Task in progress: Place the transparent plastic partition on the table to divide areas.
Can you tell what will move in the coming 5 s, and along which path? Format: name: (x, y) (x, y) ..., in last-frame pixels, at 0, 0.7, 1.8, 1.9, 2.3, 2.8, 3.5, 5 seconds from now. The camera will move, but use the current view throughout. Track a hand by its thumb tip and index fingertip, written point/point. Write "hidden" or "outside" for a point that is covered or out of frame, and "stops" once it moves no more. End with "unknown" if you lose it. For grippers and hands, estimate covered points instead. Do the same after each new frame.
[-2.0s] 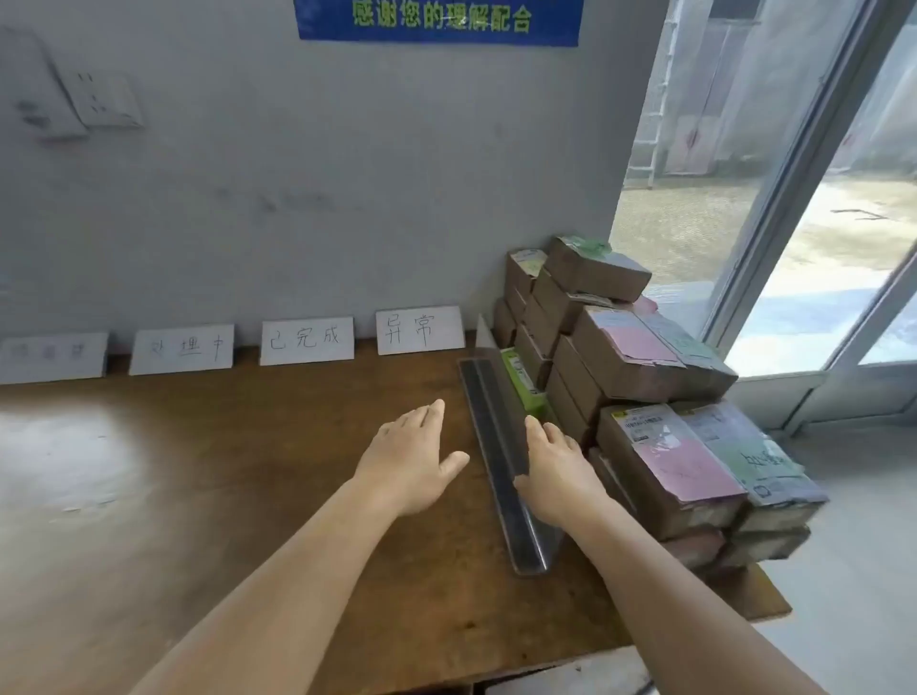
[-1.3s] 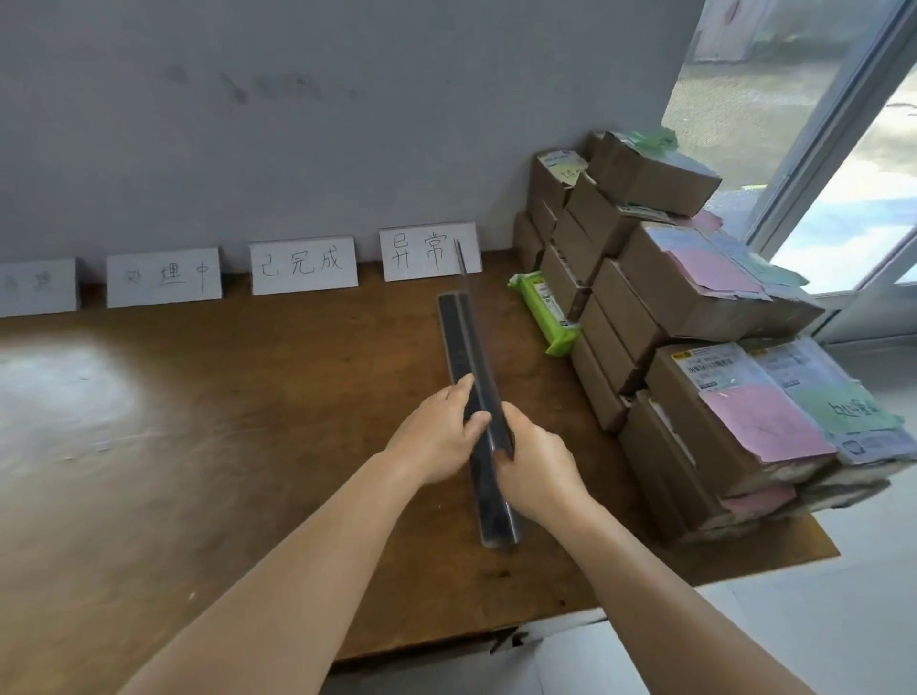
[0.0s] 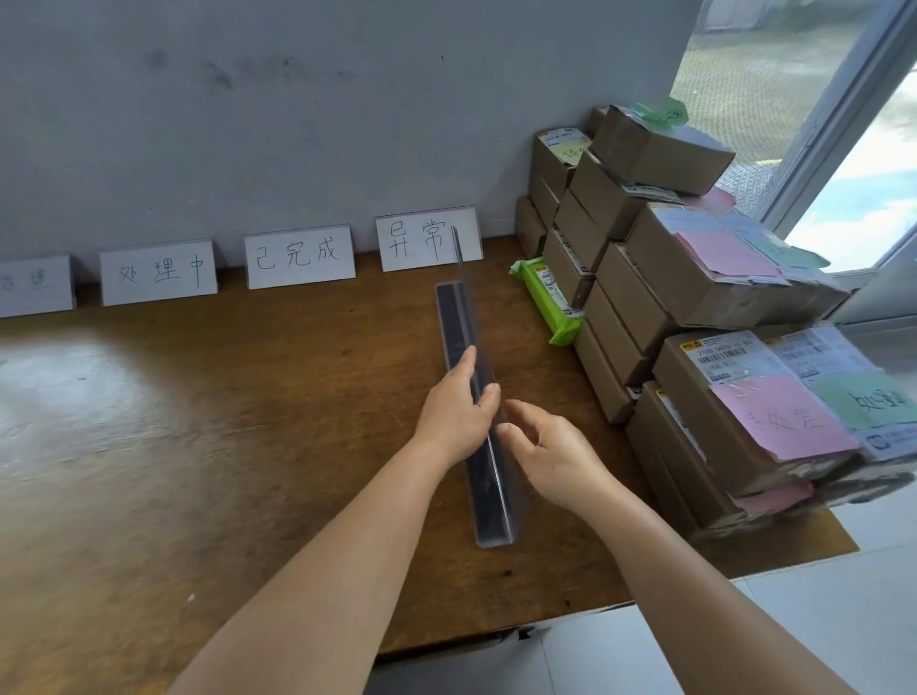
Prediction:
clear plastic partition with dark base strip: hidden (497, 395) (531, 389) (532, 386) (528, 368) (527, 362) (535, 351) (535, 351)
clear plastic partition with dark base strip: (477, 404) (454, 407) (412, 436) (412, 436) (413, 434) (414, 433) (413, 435) (231, 474)
left hand: (494, 381)/(469, 340) (441, 389)/(420, 344) (426, 403)/(413, 360) (427, 404)/(413, 359) (427, 402)/(412, 359) (429, 403)/(414, 360) (427, 404)/(415, 370) (239, 443)/(229, 399)
right hand: (498, 422)/(506, 388) (513, 435)/(509, 366) (569, 409)/(559, 351) (572, 405)/(561, 348) (564, 382)/(558, 329) (543, 377)/(557, 326) (460, 412)/(480, 352) (389, 397)/(383, 343)

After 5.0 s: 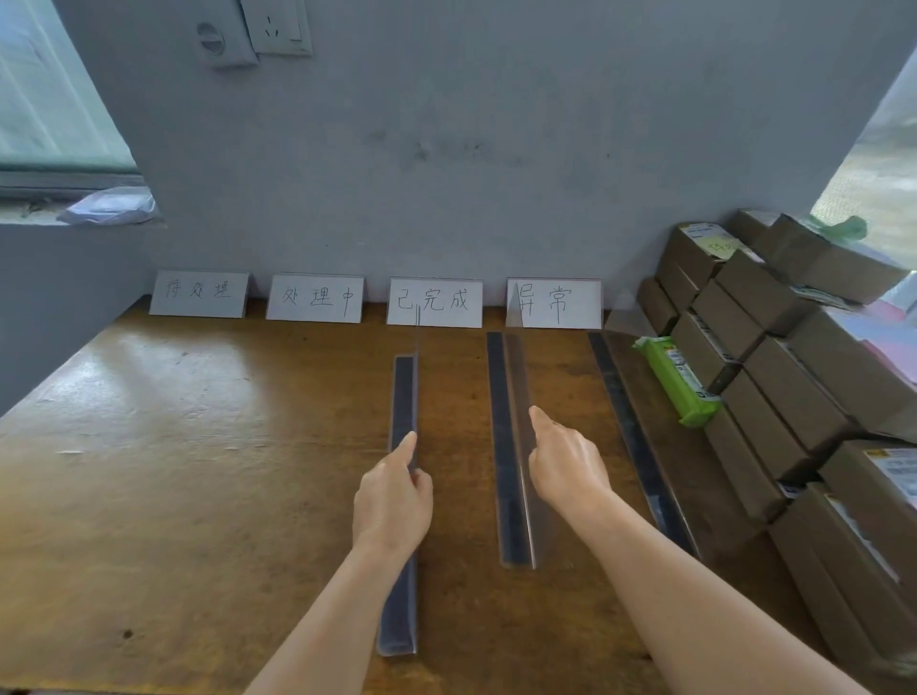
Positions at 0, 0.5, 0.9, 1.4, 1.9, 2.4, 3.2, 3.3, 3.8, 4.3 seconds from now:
clear plastic partition with dark base strip: (516, 437) (517, 428) (521, 425) (536, 419) stops
clear plastic partition with dark base strip: hidden hidden hidden hidden hidden (420, 476) (337, 458) (331, 453) (341, 421) (352, 417)
clear plastic partition with dark base strip: (404, 490) (402, 489) (404, 488) (404, 490) (393, 492) (387, 488) (196, 489) (188, 486) (188, 477) (186, 475)
left hand: (414, 463)/(407, 421) (415, 462)/(405, 420) (414, 464)/(407, 422) (420, 463)/(407, 428) (407, 466)/(394, 429) (387, 468)/(384, 429) (188, 464)/(209, 447) (183, 460)/(200, 437) (204, 456)/(205, 410) (205, 453)/(204, 408)
right hand: (544, 446)/(541, 395) (553, 433)/(549, 389) (549, 434)/(548, 393) (510, 436)/(547, 386) (407, 492)/(432, 444) (402, 503)/(409, 454) (348, 459)/(352, 411) (341, 455)/(347, 407) (339, 421)/(351, 375) (354, 418)/(367, 375)

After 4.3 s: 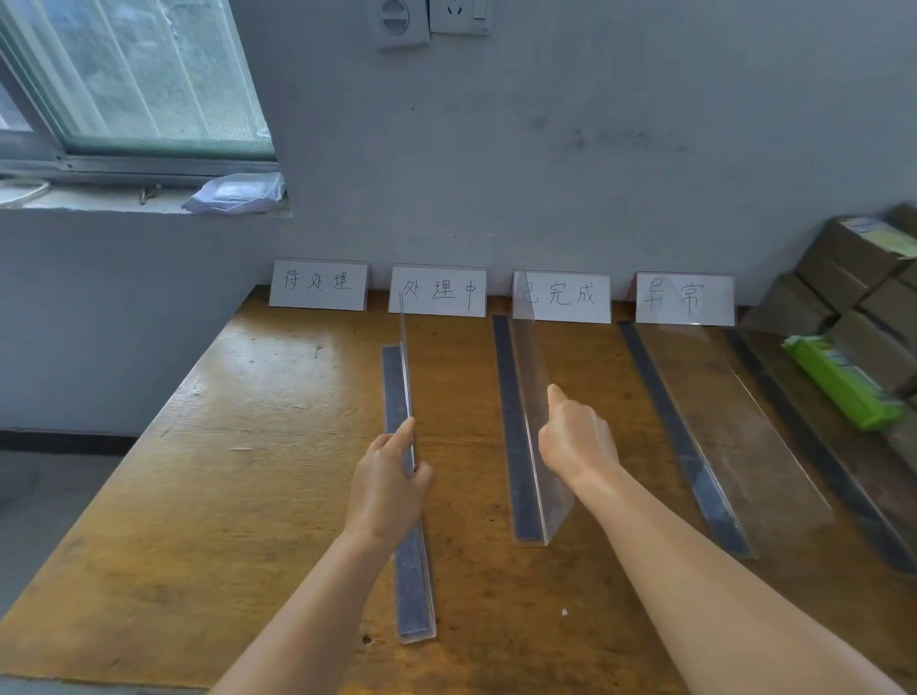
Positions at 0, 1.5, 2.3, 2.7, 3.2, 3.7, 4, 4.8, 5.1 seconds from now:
clear plastic partition with dark base strip: (527, 418) (84, 382) stops
clear plastic partition with dark base strip: hidden (411, 474) (307, 446) (316, 418) (323, 412) (321, 415) (312, 415) hidden hidden
clear plastic partition with dark base strip: (405, 480) (373, 481) (203, 488) (201, 472) (200, 468) (203, 471) (203, 468) (38, 390) (20, 336)
left hand: (423, 457)/(410, 410) (357, 465)/(372, 457) (210, 455)/(217, 423) (213, 441)/(219, 409) (217, 436)/(220, 406) (212, 441)/(219, 411) (193, 439)/(205, 418) outside/(5, 399) outside
right hand: (554, 421)/(559, 376) (415, 479)/(410, 428) (346, 439)/(324, 431) (348, 408)/(345, 373) (354, 402)/(350, 378) (319, 424)/(355, 375) (293, 408)/(323, 354) (79, 322)/(96, 327) (66, 296)/(78, 306)

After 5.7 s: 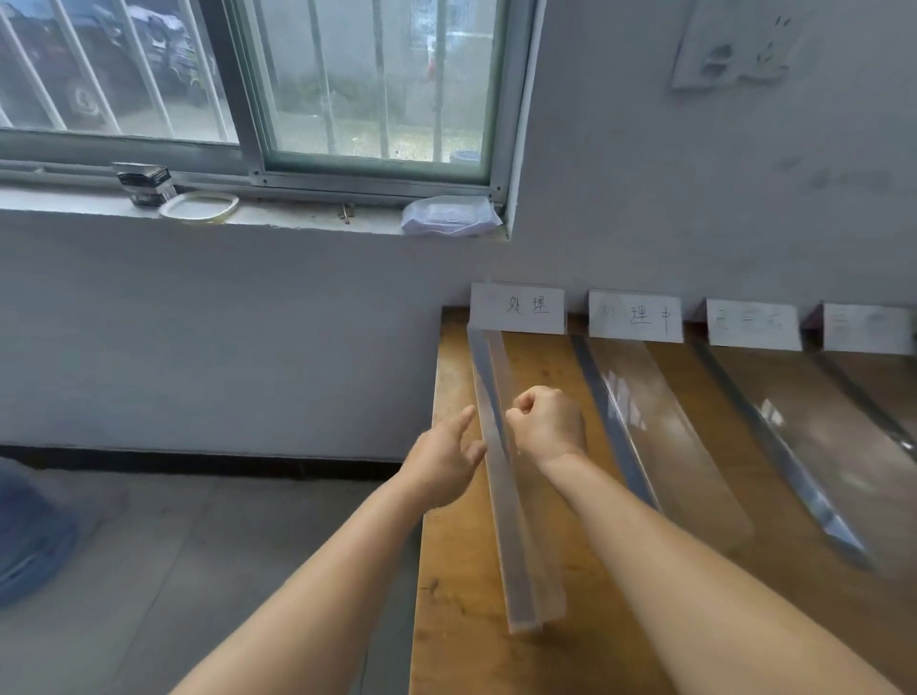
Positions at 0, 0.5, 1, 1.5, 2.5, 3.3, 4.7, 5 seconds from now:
clear plastic partition with dark base strip: (509, 466) (517, 500) (509, 469) (502, 446) (499, 449) (500, 451) (496, 442) (496, 442)
left hand: (485, 435)/(471, 398) (512, 458)/(508, 430) (503, 426)/(493, 397) (495, 404)/(486, 376) (496, 418)/(483, 387) (503, 435)/(497, 396) (506, 428)/(479, 380) (568, 429)/(559, 365)
right hand: (517, 410)/(512, 419) (507, 483)/(499, 455) (490, 466)/(488, 420) (486, 442)/(482, 401) (489, 449)/(506, 415) (505, 482)/(493, 438) (507, 458)/(531, 416) (575, 447)/(608, 390)

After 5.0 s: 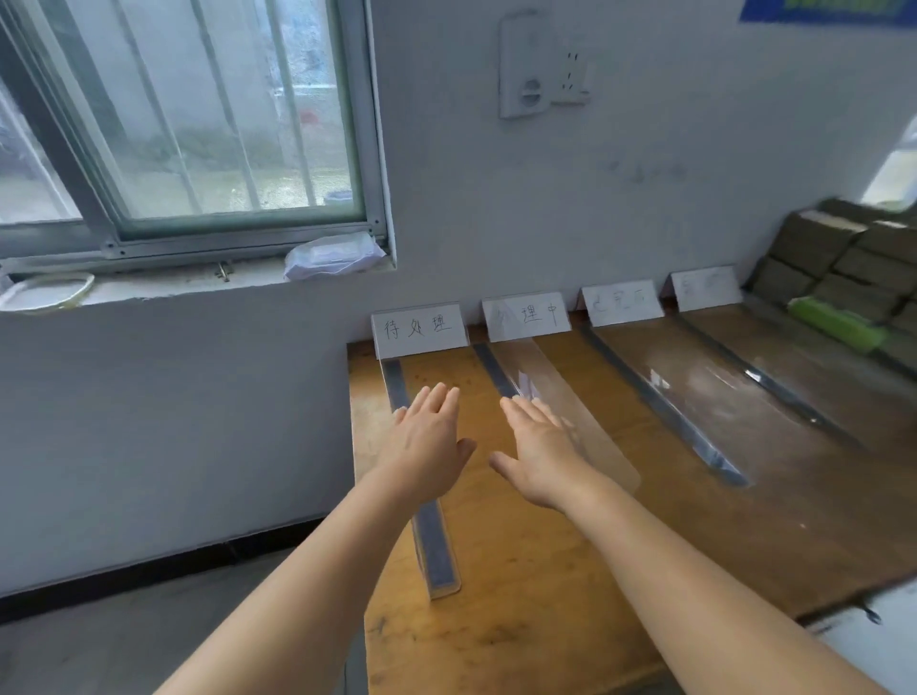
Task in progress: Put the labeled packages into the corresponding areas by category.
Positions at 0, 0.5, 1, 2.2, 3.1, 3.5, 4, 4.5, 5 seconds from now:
left hand: (475, 429)/(456, 373) (695, 444)/(679, 377) outside outside outside outside outside outside outside
right hand: (485, 445)/(504, 385) (724, 452)/(745, 393) outside outside outside outside outside outside outside

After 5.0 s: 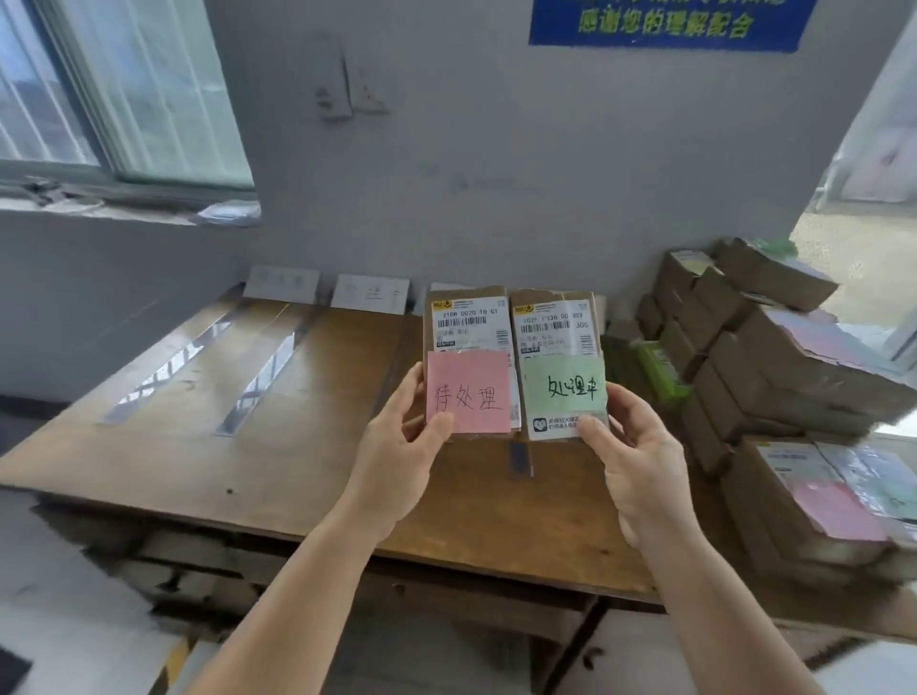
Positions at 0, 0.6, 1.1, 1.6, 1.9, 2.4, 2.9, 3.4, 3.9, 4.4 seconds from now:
cardboard package with pink note: (470, 363) (272, 306) (245, 241) (249, 243) (236, 267) (241, 286) (236, 300) (237, 304) (230, 305) (230, 305)
cardboard package with green note: (559, 364) (353, 307) (314, 248) (337, 289) (327, 311) (325, 312) (311, 306) stops
left hand: (453, 412)/(430, 356) (235, 342)/(232, 307) (214, 260)/(209, 230) (224, 247)/(222, 238) (210, 268)/(211, 259) (215, 284)/(217, 277) (210, 297)/(213, 295) (218, 306)/(219, 305) (224, 302)/(231, 281) (275, 325)/(286, 285)
right hand: (579, 415)/(594, 383) (357, 346)/(371, 317) (313, 268)/(329, 254) (330, 293)/(352, 286) (320, 311)/(342, 306) (324, 296)/(348, 291) (228, 311)/(242, 296) (229, 315)/(243, 304) (234, 309)/(251, 276) (291, 334)/(321, 295)

